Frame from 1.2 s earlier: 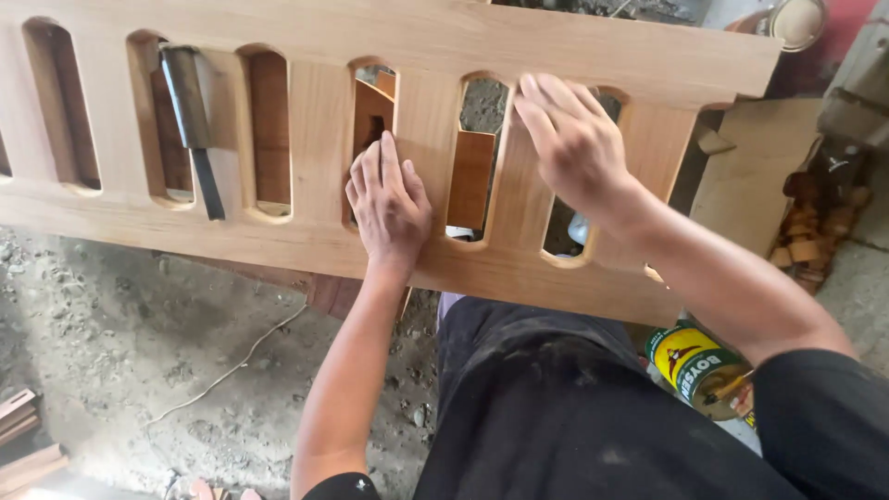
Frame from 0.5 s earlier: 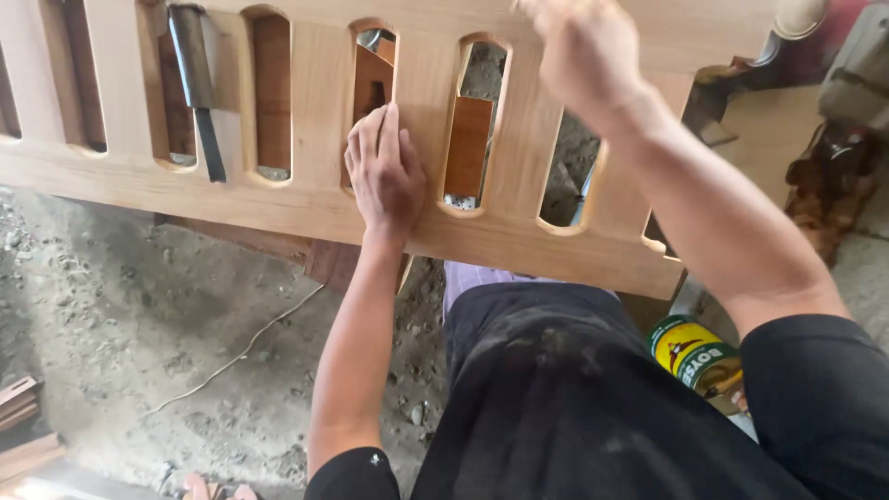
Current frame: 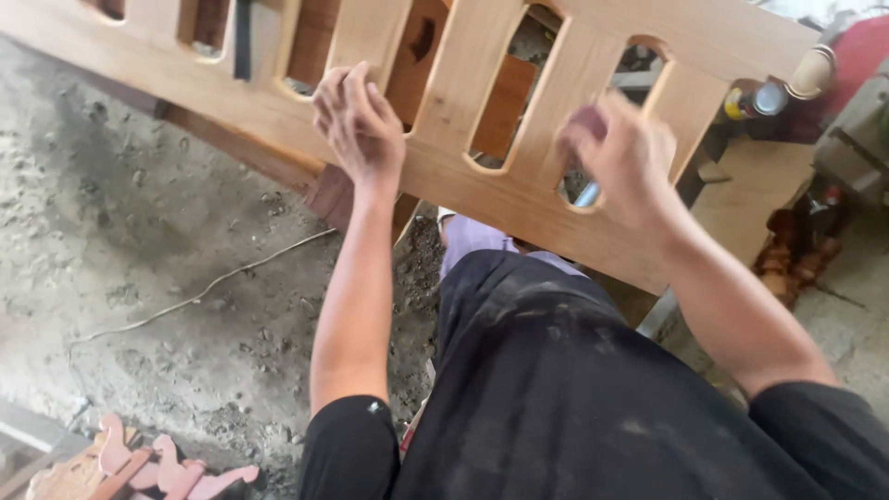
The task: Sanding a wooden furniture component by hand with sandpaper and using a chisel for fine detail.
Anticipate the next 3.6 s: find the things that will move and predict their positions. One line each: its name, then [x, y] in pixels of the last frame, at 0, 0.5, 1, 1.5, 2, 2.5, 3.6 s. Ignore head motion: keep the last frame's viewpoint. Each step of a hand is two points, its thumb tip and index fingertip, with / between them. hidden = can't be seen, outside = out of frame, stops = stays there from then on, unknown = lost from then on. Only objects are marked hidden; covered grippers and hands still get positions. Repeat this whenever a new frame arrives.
folded dark red sandpaper: [586, 128] [582, 115] [568, 161] [558, 167] [564, 108] [561, 97] [606, 111]
right hand: [561, 135]/[598, 121] [555, 126]/[579, 115] [555, 147]/[579, 136] [548, 150]/[569, 140] [530, 135]/[564, 125] [527, 131]/[549, 119] [580, 127]/[597, 126]

